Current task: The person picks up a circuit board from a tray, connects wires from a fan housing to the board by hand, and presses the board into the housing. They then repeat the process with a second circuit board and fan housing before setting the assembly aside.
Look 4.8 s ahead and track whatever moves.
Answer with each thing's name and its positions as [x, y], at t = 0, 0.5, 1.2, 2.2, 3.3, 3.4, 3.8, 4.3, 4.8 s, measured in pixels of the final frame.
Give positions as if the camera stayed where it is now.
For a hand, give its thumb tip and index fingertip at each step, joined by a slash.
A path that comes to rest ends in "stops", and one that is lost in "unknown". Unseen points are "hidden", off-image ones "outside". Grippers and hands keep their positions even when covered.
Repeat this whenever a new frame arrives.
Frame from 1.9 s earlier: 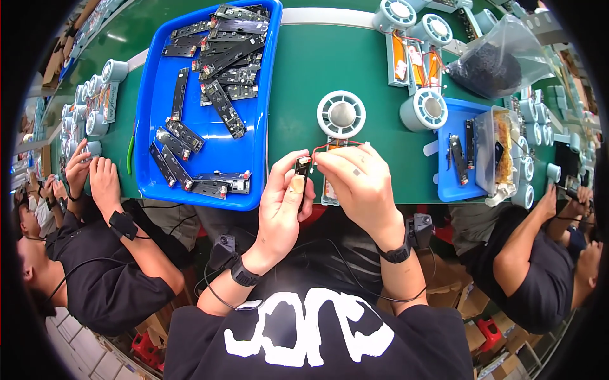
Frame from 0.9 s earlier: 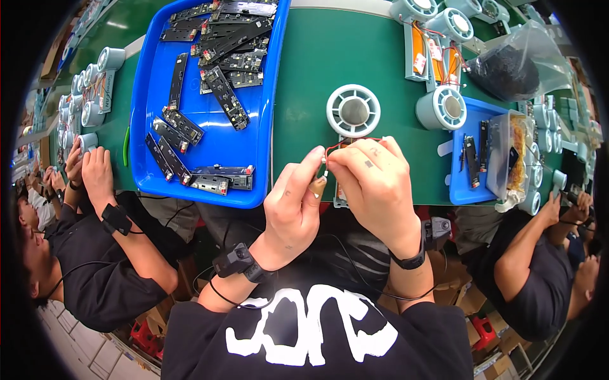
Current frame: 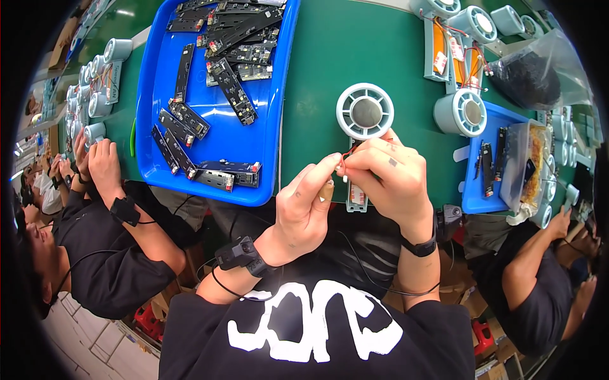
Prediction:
black circuit board: [332, 178] [344, 202] [380, 195] [388, 181] [393, 177] stops
left hand: [329, 184]/[336, 155] [334, 220]/[345, 185] [340, 173]/[351, 167] [364, 167]/[369, 161] [361, 169]/[366, 161] [363, 169]/[368, 161] [360, 174]/[374, 166] [364, 173]/[373, 167] [363, 163]/[369, 158]
right hand: [340, 170]/[349, 165] [343, 210]/[367, 187] [382, 199]/[389, 180] [375, 194]/[389, 159] [383, 188]/[395, 155] [384, 187]/[397, 154] [386, 183]/[395, 151] [390, 182]/[395, 150] [385, 184]/[395, 151]

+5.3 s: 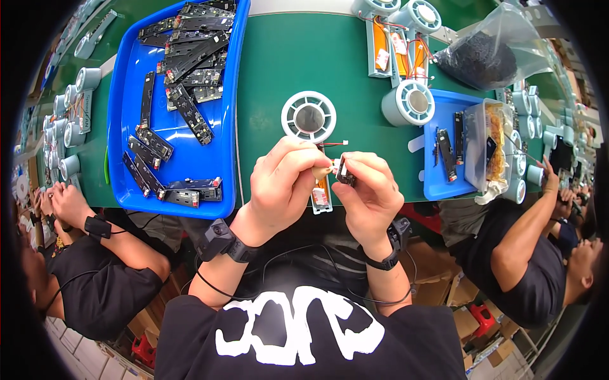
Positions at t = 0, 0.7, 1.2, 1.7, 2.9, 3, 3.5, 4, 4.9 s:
black circuit board: [345, 175] [350, 175] [355, 177] [353, 175] [362, 153] [358, 130] [361, 154] [363, 153] [353, 170]
left hand: [323, 164]/[324, 157] [323, 172]/[323, 167] [322, 174]/[329, 168] [325, 174]/[329, 169] [311, 170]/[305, 155] [328, 175]/[325, 159] [328, 168]/[334, 157] stops
right hand: [329, 186]/[344, 161] [332, 185]/[346, 169] [339, 186]/[351, 172] [339, 184]/[347, 172] [348, 160]/[342, 127] [354, 144]/[346, 109] [342, 162]/[340, 133] [349, 170]/[350, 137] [352, 181]/[351, 154]

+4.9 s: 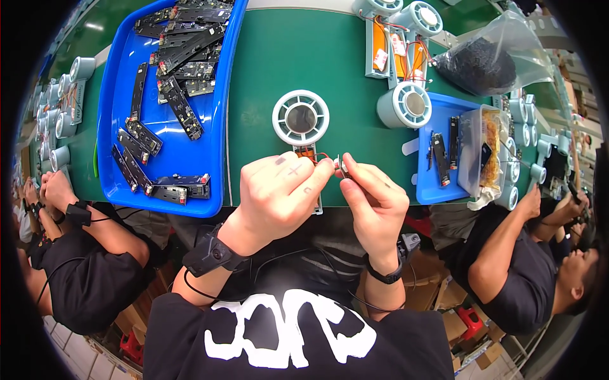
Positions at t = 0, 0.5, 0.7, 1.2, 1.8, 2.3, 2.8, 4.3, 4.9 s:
black circuit board: [344, 171] [342, 179] [344, 180] [350, 176] [340, 166] [343, 168] [334, 191] [328, 184] [318, 173]
left hand: [318, 172]/[327, 159] [311, 175]/[330, 160] [316, 177]/[330, 162] [316, 168]/[319, 149] [320, 171]/[314, 145] [304, 162]/[307, 147] [300, 167]/[301, 147] [287, 174]/[314, 145] [288, 179]/[306, 144]
right hand: [343, 182]/[344, 155] [343, 185]/[339, 158] [346, 183]/[340, 158] [344, 177]/[341, 154] [351, 175]/[344, 153] [347, 173]/[343, 154] [330, 177]/[331, 159] [331, 173]/[334, 157] [324, 163]/[331, 144]

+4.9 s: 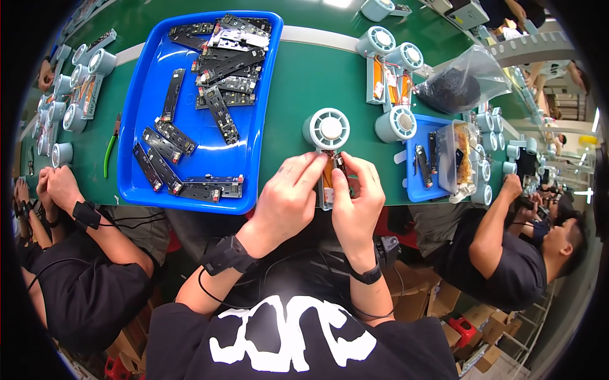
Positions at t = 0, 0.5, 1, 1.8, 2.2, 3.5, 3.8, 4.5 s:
light blue fan housing: [326, 150] [324, 149] [320, 151] [327, 130] outside [402, 19] stops
black circuit board: [341, 171] [332, 173] [327, 172] [343, 154] hidden [353, 6] stops
light blue fan housing: [376, 59] [376, 59] [376, 59] [376, 59] hidden [363, 59] [312, 133] [323, 140]
black circuit board: [221, 115] [221, 115] [221, 115] [221, 115] [221, 115] [221, 115] [223, 125] [297, 207]
left hand: [305, 185]/[323, 153] [299, 188]/[312, 157] [300, 189]/[316, 160] [302, 185]/[311, 149] [302, 182]/[316, 156] [282, 221]/[306, 212] [199, 124]/[221, 106] [278, 203]/[287, 190]
right hand: [336, 170]/[341, 154] [328, 166]/[337, 152] [330, 165]/[341, 150] [363, 137]/[339, 150] [287, 5]/[309, 18] [357, 54]/[368, 32] [305, 127]/[322, 98] [288, 217]/[297, 200]

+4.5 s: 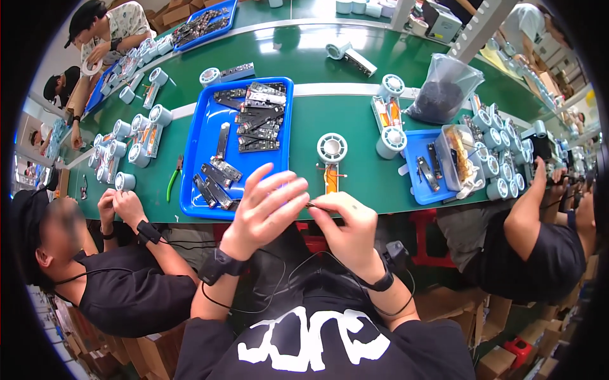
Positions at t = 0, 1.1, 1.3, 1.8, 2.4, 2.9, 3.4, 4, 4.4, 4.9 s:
black circuit board: [312, 205] [316, 206] [319, 202] [319, 193] [319, 193] [316, 194] [318, 194] [322, 191] [324, 194] [318, 196]
left hand: [301, 208]/[302, 191] [317, 205]/[314, 185] [318, 200]/[314, 179] [320, 198]/[316, 179] [318, 197]/[315, 180] [316, 198]/[314, 180] [318, 198]/[317, 181] [318, 195]/[323, 180] [321, 197]/[326, 181] [318, 199]/[319, 184]
right hand: [308, 216]/[312, 201] [333, 198]/[334, 188] [329, 190]/[330, 181] [328, 188]/[328, 179] [330, 188]/[327, 177] [329, 188]/[329, 177] [332, 190]/[328, 182] [332, 191]/[333, 180] [330, 192]/[332, 182] [343, 202]/[349, 185]

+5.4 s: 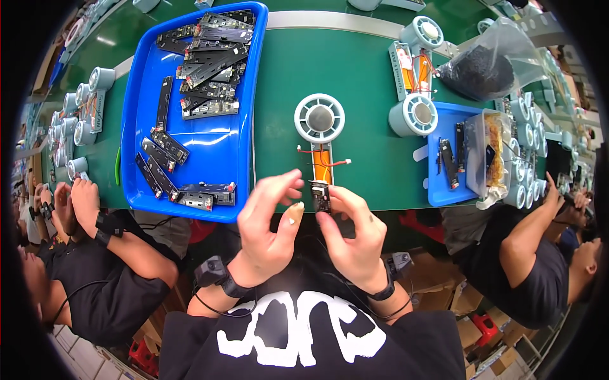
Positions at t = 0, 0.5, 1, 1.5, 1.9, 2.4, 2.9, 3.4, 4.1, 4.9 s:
black circuit board: [322, 199] [365, 171] [362, 170] [358, 176] [355, 178] [354, 179] [354, 178] [355, 181] [367, 189] [364, 175]
left hand: [305, 206]/[295, 170] [326, 167]/[332, 159] [321, 178]/[337, 162] [324, 172]/[334, 155] [324, 180]/[336, 158] [328, 177]/[343, 163] [331, 177]/[340, 163] [327, 186]/[339, 166] [334, 187]/[344, 166] [312, 188]/[292, 158]
right hand: [321, 214]/[330, 189] [360, 185]/[364, 155] [359, 180]/[355, 149] [350, 192]/[355, 160] [345, 195]/[355, 160] [343, 194]/[353, 161] [350, 199]/[354, 160] [348, 200]/[355, 164] [357, 189]/[350, 169] [358, 190]/[361, 152]

